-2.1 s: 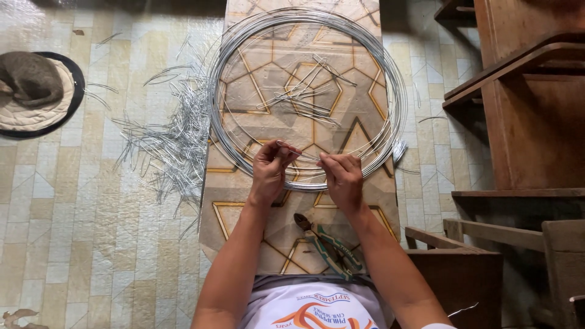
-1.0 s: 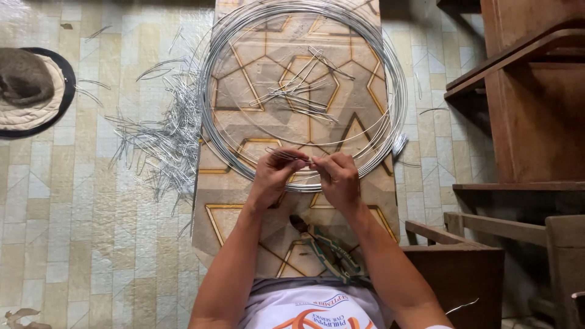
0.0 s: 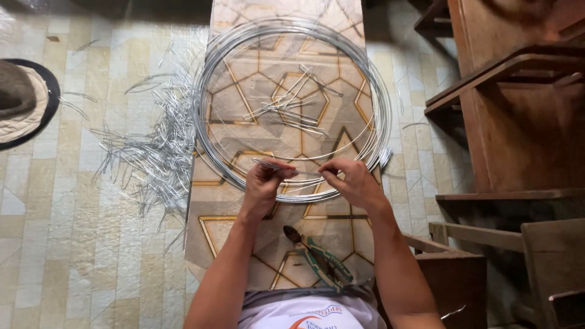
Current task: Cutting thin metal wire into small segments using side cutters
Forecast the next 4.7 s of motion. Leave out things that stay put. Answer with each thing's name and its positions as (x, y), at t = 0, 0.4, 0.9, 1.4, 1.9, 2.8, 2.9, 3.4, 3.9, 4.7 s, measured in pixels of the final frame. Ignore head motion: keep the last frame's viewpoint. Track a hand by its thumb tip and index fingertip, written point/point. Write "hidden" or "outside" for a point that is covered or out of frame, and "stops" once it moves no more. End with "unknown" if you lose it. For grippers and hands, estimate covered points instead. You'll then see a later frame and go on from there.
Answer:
single short wire piece: (273, 165) (273, 165) hidden hidden hidden (253, 202) stops
left hand: (290, 170)/(289, 168) (290, 172)/(291, 168) (299, 188)/(301, 185) (248, 209)/(240, 187) (297, 208)/(295, 188) (321, 195)/(322, 190) (318, 197)/(321, 191) (315, 200)/(322, 194) (316, 196)/(313, 203) (321, 199)/(319, 200)
right hand: (323, 175)/(318, 171) (320, 173)/(316, 172) (316, 180)/(314, 179) (317, 185)/(314, 182) (315, 185)/(313, 181) (292, 198)/(333, 179) (295, 193)/(332, 178) (301, 192)/(333, 179) (310, 189)/(334, 180) (322, 182)/(332, 181)

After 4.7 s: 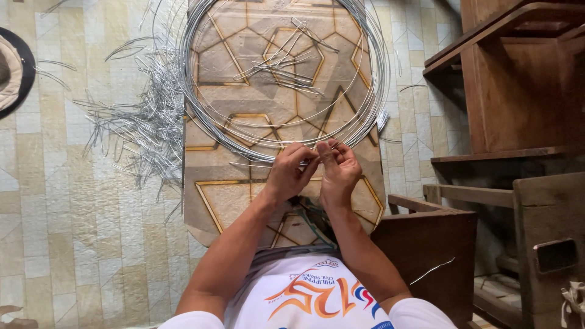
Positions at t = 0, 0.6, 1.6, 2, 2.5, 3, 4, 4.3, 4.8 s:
left hand: (320, 158)/(318, 159) (322, 159)/(319, 159) (321, 159)/(322, 159) (326, 162)/(332, 172) (327, 163)/(330, 173) (326, 165)/(328, 174) (326, 165)/(327, 176) (325, 166)/(327, 177) (328, 162)/(334, 171)
right hand: (320, 142)/(330, 141) (327, 142)/(331, 144) (345, 132)/(345, 135) (344, 135)/(343, 139) (344, 137)/(344, 140) (355, 126)/(354, 124) (357, 130)/(354, 126) stops

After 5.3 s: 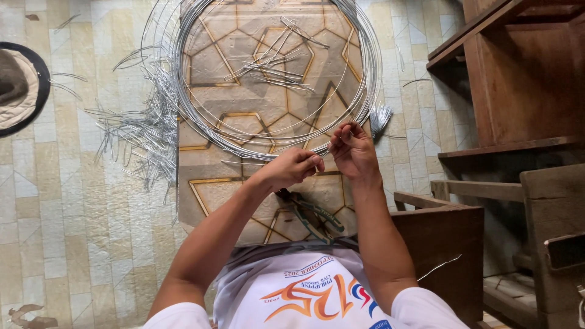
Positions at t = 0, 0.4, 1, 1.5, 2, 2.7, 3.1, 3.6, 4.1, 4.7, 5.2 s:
large coil of silver wire: (277, 70) (277, 71) (276, 71) (271, 70) (269, 73) (260, 73) (258, 73) (258, 74) (259, 73) (267, 67) (266, 68)
green-handled side cutters: (307, 209) (307, 209) (307, 209) (307, 209) (307, 209) (339, 180) (333, 176) (331, 177) (336, 176) stops
left hand: (318, 156)/(322, 170) (320, 156)/(322, 170) (318, 160)/(319, 173) (307, 153)/(304, 152) (290, 154)/(289, 150) (287, 154)/(281, 159) (288, 158)/(283, 163) (289, 159)/(284, 164) (290, 162)/(286, 165) (294, 164)/(291, 165) (294, 161)/(291, 163)
right hand: (347, 127)/(343, 125) (348, 129)/(348, 124) (350, 130)/(345, 128) (324, 136)/(325, 137) (292, 223)/(305, 194) (343, 190)/(338, 185) (336, 187)/(328, 185) (331, 190)/(333, 198) (333, 192)/(339, 182) (326, 192)/(336, 183) (337, 198)/(341, 168)

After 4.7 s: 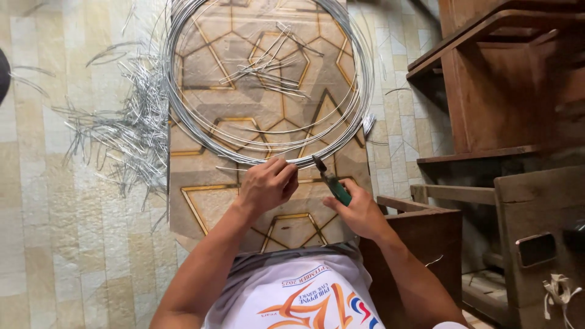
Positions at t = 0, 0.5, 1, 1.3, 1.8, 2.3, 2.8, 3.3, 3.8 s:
large coil of silver wire: (269, 75) (267, 76) (267, 77) (269, 74) (282, 76) (286, 81) stops
green-handled side cutters: (333, 184) (336, 185) (312, 208) stops
small bunch of cut wire segments: (291, 165) (290, 166) (285, 166) (286, 165) (286, 164) (289, 165) (288, 166) (278, 99) (274, 86)
left hand: (294, 173)/(291, 174) (294, 170)/(291, 172) (289, 166)/(284, 169) (289, 169)/(286, 168) (289, 168)/(288, 168) (291, 171)/(293, 170) (295, 178)/(296, 172) (283, 114)/(278, 116) (266, 137)/(264, 136)
right hand: (324, 200)/(333, 191) (337, 207)/(339, 177) (311, 220)/(313, 198) (314, 158)/(308, 151) (310, 157)/(309, 156) (314, 157)/(312, 156) (314, 156)/(312, 154) (309, 159)/(308, 156) (310, 157)/(308, 154)

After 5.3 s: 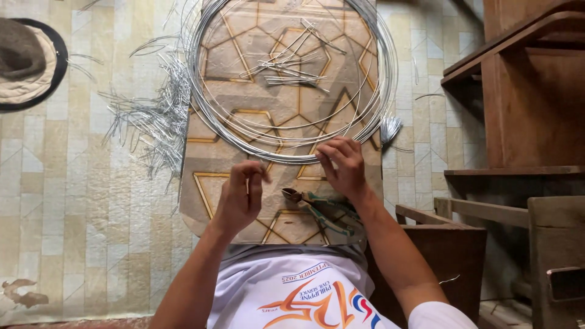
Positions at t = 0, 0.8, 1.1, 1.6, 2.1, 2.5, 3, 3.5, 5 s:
large coil of silver wire: (292, 73) (291, 71) (292, 74) (290, 72) (291, 71) (292, 70) (295, 71) (290, 68) (295, 85)
left hand: (258, 177)/(260, 174) (276, 152)/(281, 151) (262, 157)/(259, 155) (251, 150)/(248, 147) (248, 147)/(247, 144) (257, 154)/(256, 135) (320, 142)/(312, 113) (321, 152)/(321, 150) (255, 171)/(258, 164)
right hand: (316, 153)/(315, 148) (317, 150)/(307, 143) (322, 146)/(308, 146) (318, 148)/(306, 145) (314, 153)/(304, 152) (319, 154)/(302, 150) (331, 151)/(317, 142) (339, 146)/(325, 136) (281, 181)/(286, 177)

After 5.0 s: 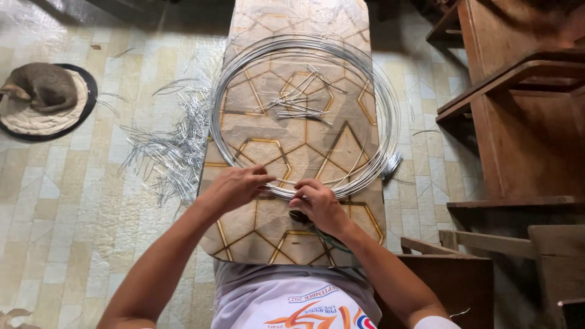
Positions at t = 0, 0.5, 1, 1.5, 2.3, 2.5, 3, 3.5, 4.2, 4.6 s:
large coil of silver wire: (303, 117) (303, 115) (301, 116) (301, 112) (298, 109) stops
left hand: (266, 192)/(269, 186) (300, 199)/(302, 188) (289, 187)/(292, 177) (279, 188)/(276, 182) (264, 139)/(274, 139) (261, 137)/(268, 132) (257, 142)/(264, 134) (290, 154)/(289, 147) (302, 168)/(299, 163) (300, 169)/(297, 163)
right hand: (290, 201)/(294, 198) (297, 197)/(302, 190) (313, 187)/(306, 184) (312, 188)/(311, 184) (307, 184)/(306, 181) (314, 177)/(314, 175) (311, 179)/(316, 176) (315, 181)/(321, 178) (312, 173)/(318, 171) (303, 167)/(309, 165)

